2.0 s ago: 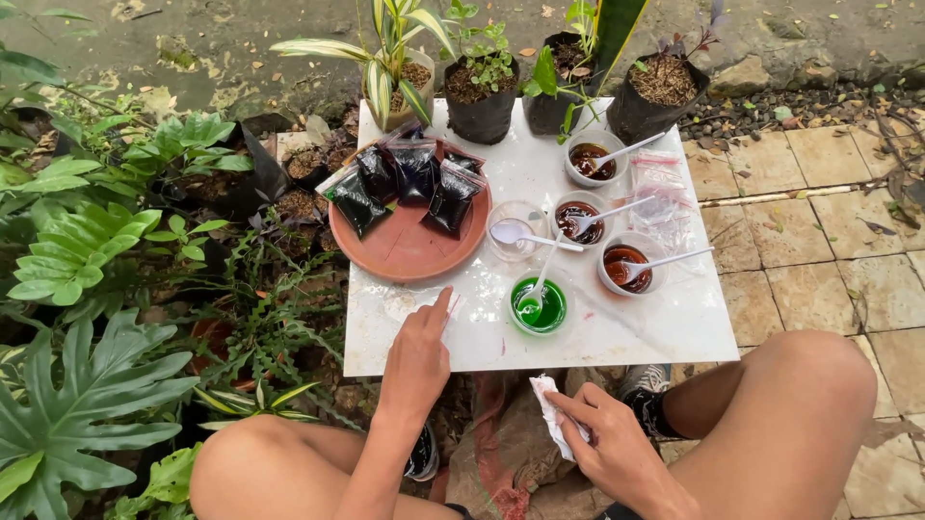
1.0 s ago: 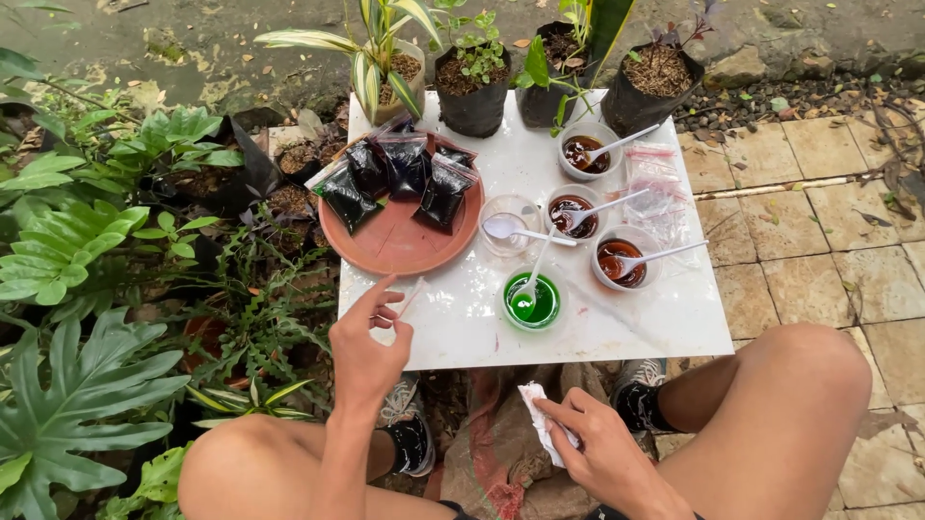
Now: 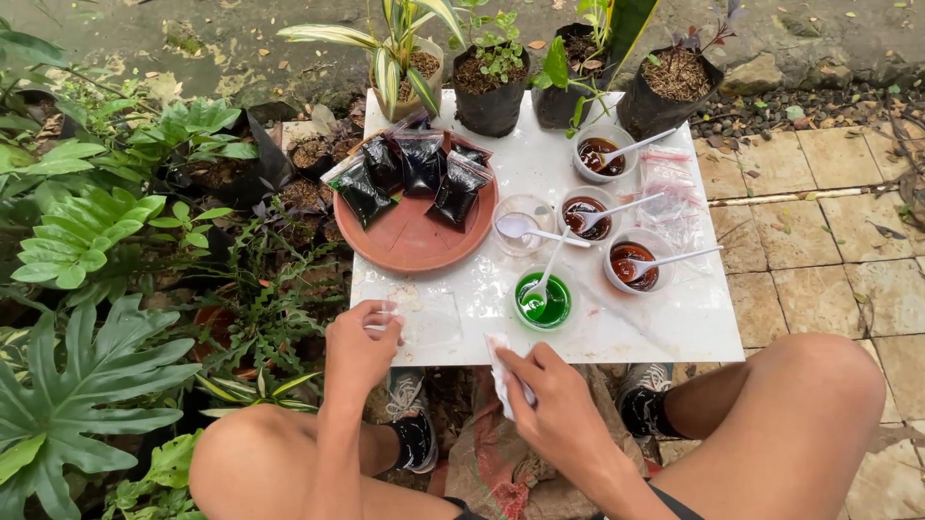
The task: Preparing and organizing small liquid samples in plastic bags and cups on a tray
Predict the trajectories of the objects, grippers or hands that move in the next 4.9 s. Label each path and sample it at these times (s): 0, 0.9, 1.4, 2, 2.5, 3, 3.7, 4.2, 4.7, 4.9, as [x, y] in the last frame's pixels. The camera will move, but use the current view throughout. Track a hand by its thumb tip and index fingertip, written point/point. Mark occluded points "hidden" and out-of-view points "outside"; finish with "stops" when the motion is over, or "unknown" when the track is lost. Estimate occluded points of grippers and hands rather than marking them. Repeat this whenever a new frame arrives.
small clear zip bag: [426, 321] [422, 323] [414, 322] [408, 322] [439, 302] [452, 343] [434, 333] [418, 332] [420, 321] [424, 310]
crumpled white tissue: [503, 378] [467, 323] [453, 315] [434, 340] [495, 373] [474, 353] [423, 350] [427, 326] [520, 386] [638, 366]
left hand: [399, 319]/[397, 311] [382, 322]/[383, 309] [374, 319]/[374, 307] [381, 304]/[383, 302] [412, 318]/[419, 312] [441, 377]/[444, 372] [416, 372]/[420, 369] [414, 369]/[419, 369] [398, 322]/[402, 313] [407, 313]/[402, 304]
right hand: [507, 376]/[494, 345] [476, 346]/[470, 325] [467, 327]/[461, 310] [443, 360]/[435, 326] [499, 381]/[488, 344] [476, 367]/[466, 336] [438, 363]/[424, 333] [442, 336]/[426, 311] [529, 395]/[522, 363] [643, 371]/[647, 346]

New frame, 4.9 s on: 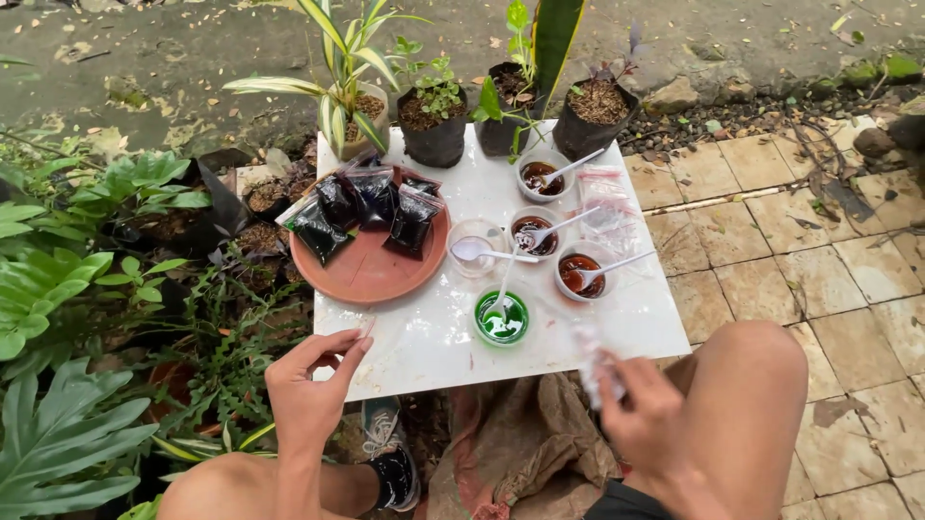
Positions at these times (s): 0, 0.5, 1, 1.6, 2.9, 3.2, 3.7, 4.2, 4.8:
small clear zip bag: [384, 338] [428, 313] [450, 304] [492, 310] [493, 328] [499, 337] [505, 337] [515, 361] [508, 355]
crumpled white tissue: [593, 368] [640, 325] [642, 314] stops
left hand: [367, 343]/[362, 335] [411, 326]/[403, 320] [451, 329]/[442, 322] [509, 343]/[506, 325] [477, 354]/[486, 352] [493, 356]/[496, 359] [522, 392]/[504, 363] [473, 344]/[443, 301] [462, 332]/[425, 298]
right hand: [599, 373]/[600, 349] [627, 325]/[644, 308] [500, 342]/[502, 320] [504, 329]/[492, 322] [518, 343]/[519, 328] [506, 349]/[506, 336] [528, 337]/[525, 326] [528, 350]/[522, 345] [535, 343]/[523, 339]

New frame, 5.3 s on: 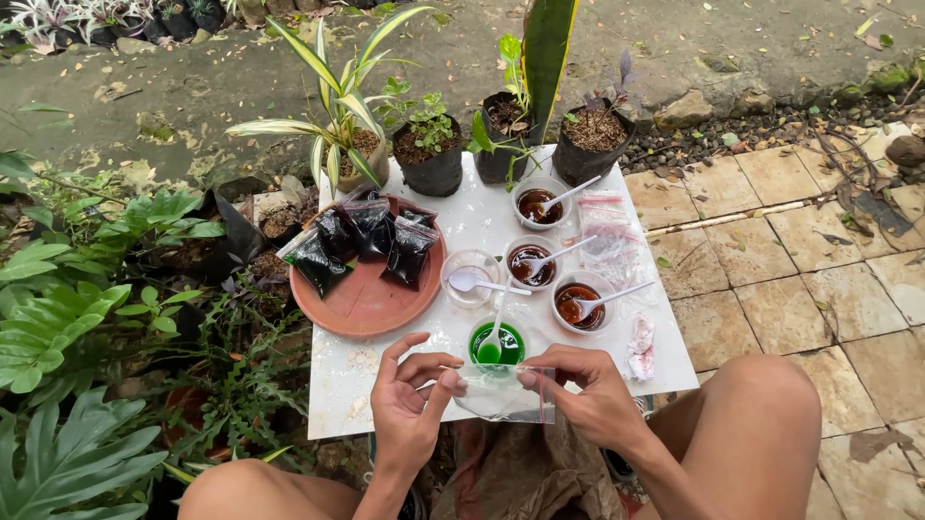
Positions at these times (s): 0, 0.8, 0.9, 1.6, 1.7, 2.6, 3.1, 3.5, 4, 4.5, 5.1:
small clear zip bag: [504, 393] [502, 375] [501, 376] [499, 372] [499, 372] [503, 372] [495, 391] [492, 390] [492, 386] [491, 373] [493, 368]
left hand: [457, 375]/[430, 338] [465, 379]/[450, 350] [459, 374]/[441, 345] [459, 381]/[457, 355] [462, 385]/[456, 352] [459, 387]/[458, 351] [452, 377]/[448, 371] [449, 373]/[427, 340] [448, 372]/[434, 336] [450, 370]/[431, 333] [507, 420]/[486, 399]
right hand: [520, 377]/[515, 375] [529, 362]/[517, 366] [521, 369]/[510, 362] [522, 374]/[523, 378] [523, 373]/[523, 376] [530, 383]/[533, 386] [523, 398]/[525, 398] [520, 401]/[520, 405] [523, 395]/[521, 395] [528, 383]/[525, 382] [510, 403]/[506, 388]

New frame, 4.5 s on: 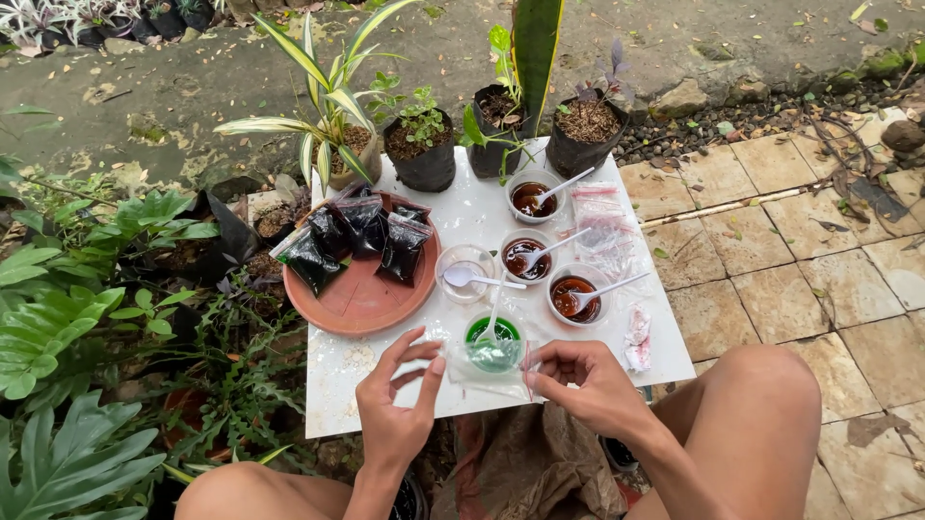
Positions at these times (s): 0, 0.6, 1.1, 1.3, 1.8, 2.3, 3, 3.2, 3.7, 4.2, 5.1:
small clear zip bag: [486, 368] [487, 363] [492, 364] [486, 367] [500, 359] [491, 368] [474, 356] [479, 357] [499, 375] [505, 370] [477, 357]
left hand: [445, 366]/[425, 330] [502, 414]/[481, 394] [480, 399]/[473, 400] [490, 409]/[484, 409] [490, 408]/[478, 407] [501, 413]/[459, 330] [475, 388]/[426, 322] [482, 395]/[435, 339] [501, 411]/[477, 362] [503, 406]/[469, 350] [485, 394]/[436, 326]
right hand: [523, 378]/[520, 377] [505, 397]/[500, 383] [521, 380]/[519, 368] [502, 388]/[505, 377] [517, 384]/[533, 391] [514, 399]/[530, 401] [499, 401]/[509, 365] [519, 386]/[525, 352] [536, 356]/[526, 345] [541, 357]/[540, 353] [534, 381]/[532, 352]

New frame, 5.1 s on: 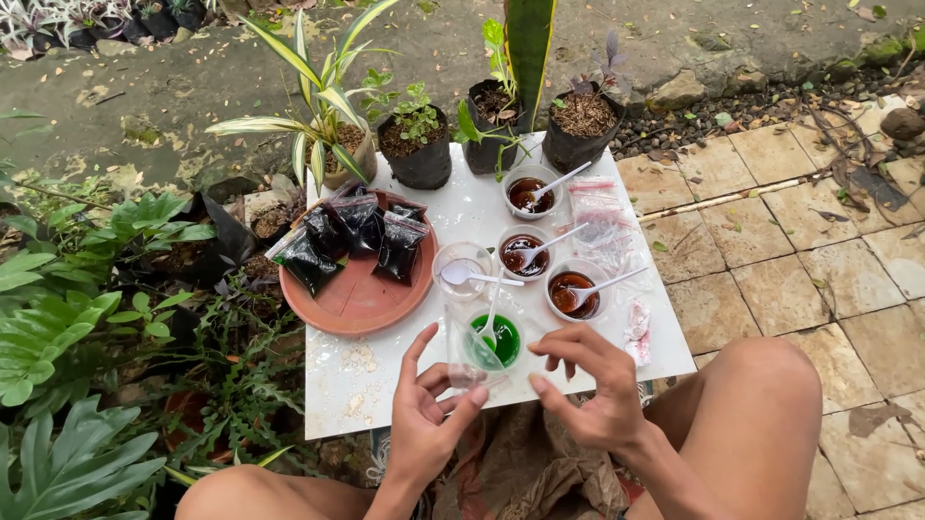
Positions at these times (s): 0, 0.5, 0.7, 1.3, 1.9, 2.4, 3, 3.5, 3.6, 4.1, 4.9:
small clear zip bag: [476, 355] [470, 357] [466, 369] [484, 409] [494, 416] [494, 406] [497, 409] [492, 408] [492, 407] [459, 391] [439, 361]
left hand: [484, 392]/[433, 324] [472, 383]/[429, 326] [473, 394]/[415, 330] [494, 434]/[489, 417] [516, 449]/[491, 441] [510, 440]/[494, 383] [497, 426]/[492, 407] [482, 412]/[482, 389] [481, 411]/[483, 394] [448, 394]/[444, 381] [416, 364]/[424, 358]
right hand: [533, 378]/[531, 350] [495, 389]/[497, 377] [499, 380]/[499, 378] [500, 396]/[495, 398] [509, 400]/[499, 401] [511, 389]/[502, 391] [516, 390]/[507, 392] [519, 391]/[508, 392] [517, 389]/[507, 391] [532, 335]/[531, 333] [493, 292]/[500, 290]

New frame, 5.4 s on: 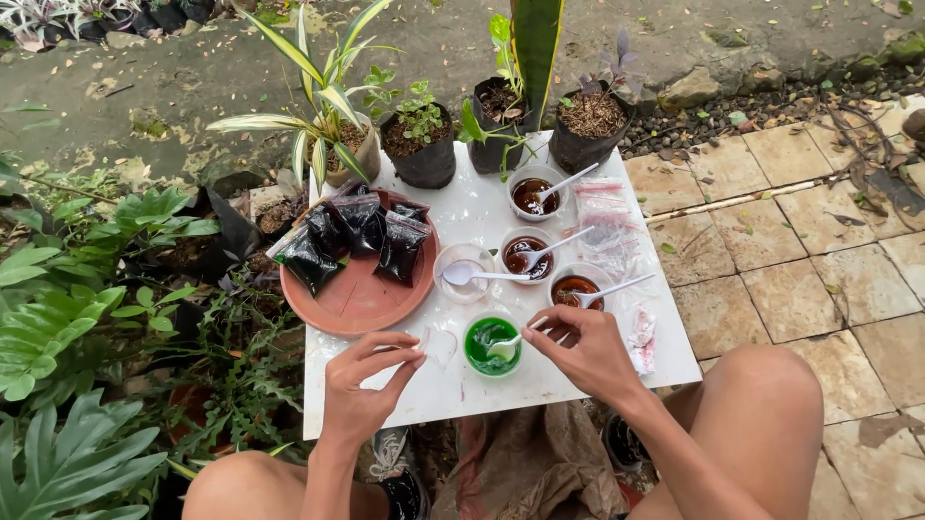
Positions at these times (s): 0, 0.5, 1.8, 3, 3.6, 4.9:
small clear zip bag: [439, 347] [442, 325] [443, 332] [443, 332] [445, 331] [461, 332]
white plastic spoon: [517, 339] [528, 331] [523, 326] [537, 319] [541, 322] [530, 315]
left hand: [420, 359]/[422, 354] [421, 333]/[424, 326] [425, 336]/[425, 325] [424, 335]/[425, 325] [430, 336]/[427, 320] [447, 340]/[441, 320]
right hand: [522, 331]/[524, 331] [542, 329]/[542, 318] [539, 317]/[538, 316] [555, 310]/[555, 307] [560, 314]/[558, 311] [568, 327]/[572, 317]

